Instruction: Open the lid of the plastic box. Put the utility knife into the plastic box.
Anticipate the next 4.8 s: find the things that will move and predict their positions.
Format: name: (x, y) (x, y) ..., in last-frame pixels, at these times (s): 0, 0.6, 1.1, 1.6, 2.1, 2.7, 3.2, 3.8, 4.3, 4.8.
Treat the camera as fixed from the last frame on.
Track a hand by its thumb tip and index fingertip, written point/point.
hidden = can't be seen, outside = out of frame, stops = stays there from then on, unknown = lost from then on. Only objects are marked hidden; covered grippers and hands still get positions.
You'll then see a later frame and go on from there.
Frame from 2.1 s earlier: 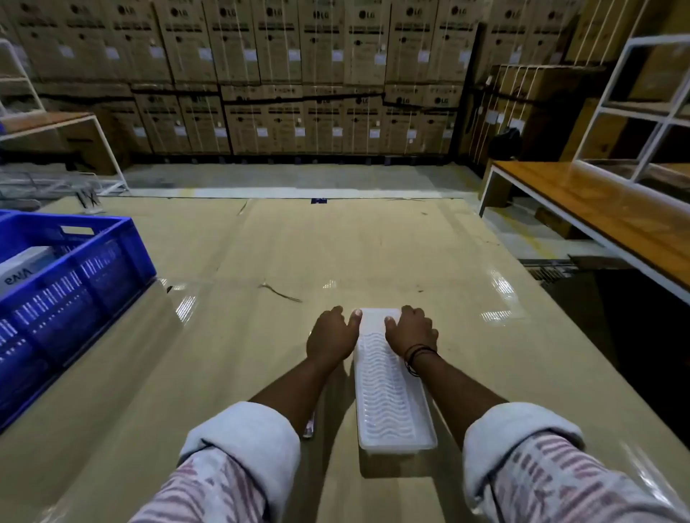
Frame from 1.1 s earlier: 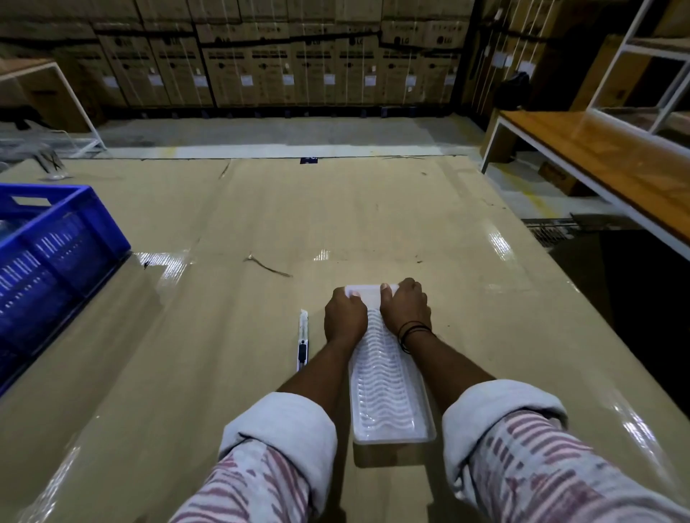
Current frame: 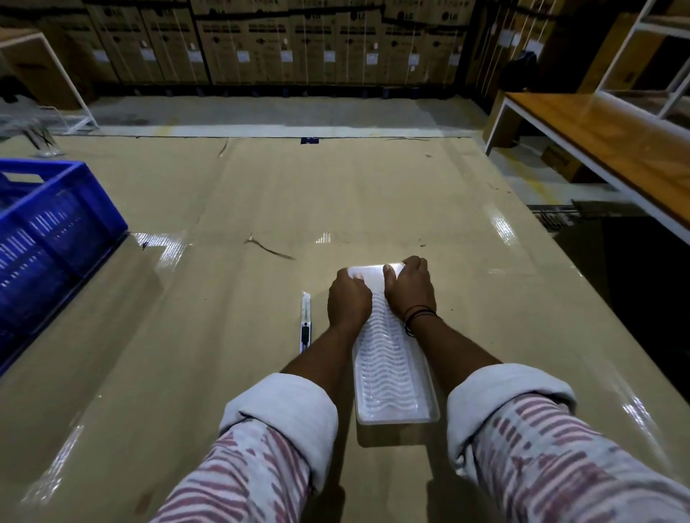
clear plastic box with wavy white insert: (389, 353) (391, 353) (392, 355) (390, 358) (389, 396) (379, 364) (389, 356) stops
translucent plastic lid: (388, 338) (390, 337) (389, 339) (390, 340) (390, 342) (399, 332) (452, 346) stops
utility knife: (305, 331) (305, 331) (305, 331) (305, 331) (305, 331) (305, 331) (305, 331) (305, 331) (307, 330) (305, 346)
left hand: (355, 274)/(351, 274) (354, 274)/(350, 270) (371, 310)/(360, 312) (363, 309)/(369, 305) (348, 310)/(374, 313) (360, 316)/(355, 298) (361, 320)/(353, 301) (359, 320)/(354, 303) (316, 350)/(300, 349) (300, 370)/(285, 374)
right hand: (389, 267)/(405, 266) (393, 267)/(406, 272) (405, 299)/(422, 310) (402, 302)/(420, 302) (352, 346)/(392, 310) (370, 316)/(390, 295) (457, 325)/(445, 312) (452, 330)/(452, 309) (383, 317)/(379, 302) (301, 336)/(306, 321)

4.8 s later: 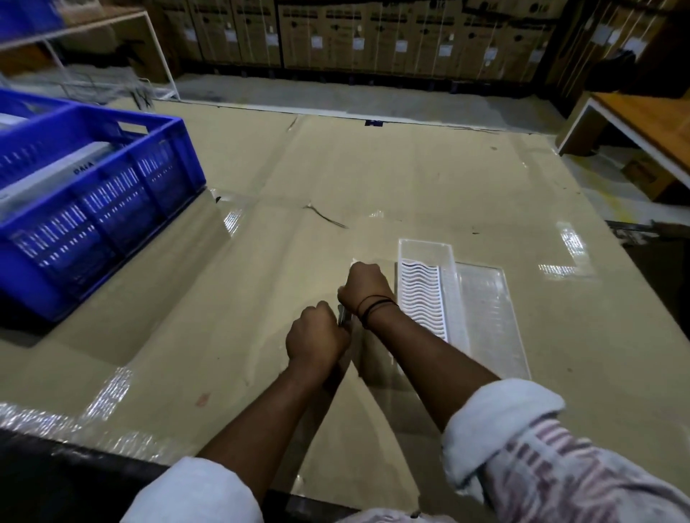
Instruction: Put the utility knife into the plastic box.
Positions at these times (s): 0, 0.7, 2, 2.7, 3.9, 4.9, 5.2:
utility knife: (345, 311) (346, 306) (431, 287) (426, 291) (424, 300) stops
left hand: (344, 321)/(330, 322) (345, 329)/(337, 327) (433, 345)/(431, 281) (436, 347)/(435, 287) (431, 348)/(435, 303) (406, 317)/(400, 286) (405, 316)/(398, 286)
right hand: (348, 291)/(354, 280) (344, 293)/(353, 287) (424, 265)/(431, 270) (424, 278)/(425, 275) (430, 317)/(421, 277) (421, 311)/(419, 303) (414, 317)/(418, 306)

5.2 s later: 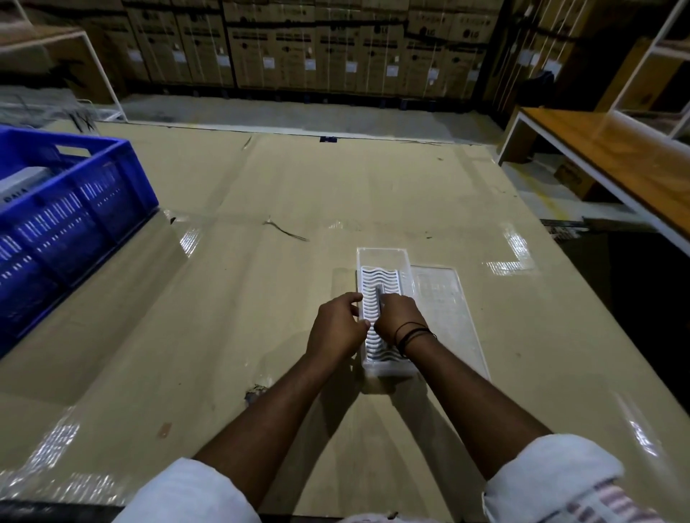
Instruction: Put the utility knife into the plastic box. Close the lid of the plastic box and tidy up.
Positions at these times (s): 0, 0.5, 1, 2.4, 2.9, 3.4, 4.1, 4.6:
translucent plastic lid: (446, 317) (446, 317) (444, 320) (411, 270) (391, 287) (389, 298) stops
utility knife: (379, 305) (380, 312) (383, 325) stops
left hand: (367, 321)/(358, 292) (368, 320)/(360, 290) (367, 322)/(361, 292) (368, 320)/(361, 289) (369, 320)/(363, 292) (359, 321)/(360, 294) (364, 315)/(362, 296) (367, 313)/(362, 318)
right hand: (376, 321)/(380, 310) (381, 328)/(384, 321) (434, 319)/(456, 306) (416, 285)/(413, 287) (373, 308)/(384, 292) (359, 307)/(383, 287) (377, 310)/(392, 289) (403, 313)/(417, 294)

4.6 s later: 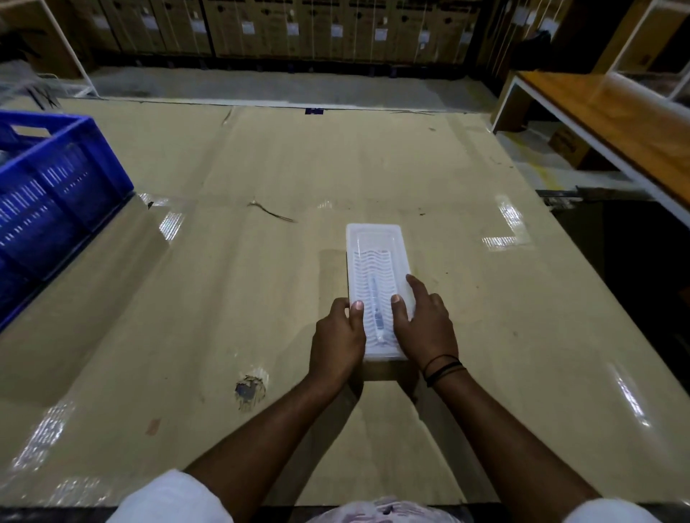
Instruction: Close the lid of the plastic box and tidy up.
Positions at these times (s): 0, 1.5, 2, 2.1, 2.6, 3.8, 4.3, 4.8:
left hand: (359, 299)/(355, 302) (351, 255)/(340, 230) (358, 251)/(348, 224) (359, 251)/(348, 224) (353, 247)/(348, 222) (364, 279)/(349, 253) stops
right hand: (397, 296)/(411, 276) (409, 248)/(411, 254) (396, 241)/(396, 224) (395, 242)/(395, 224) (394, 244)/(395, 225) (386, 272)/(397, 256) stops

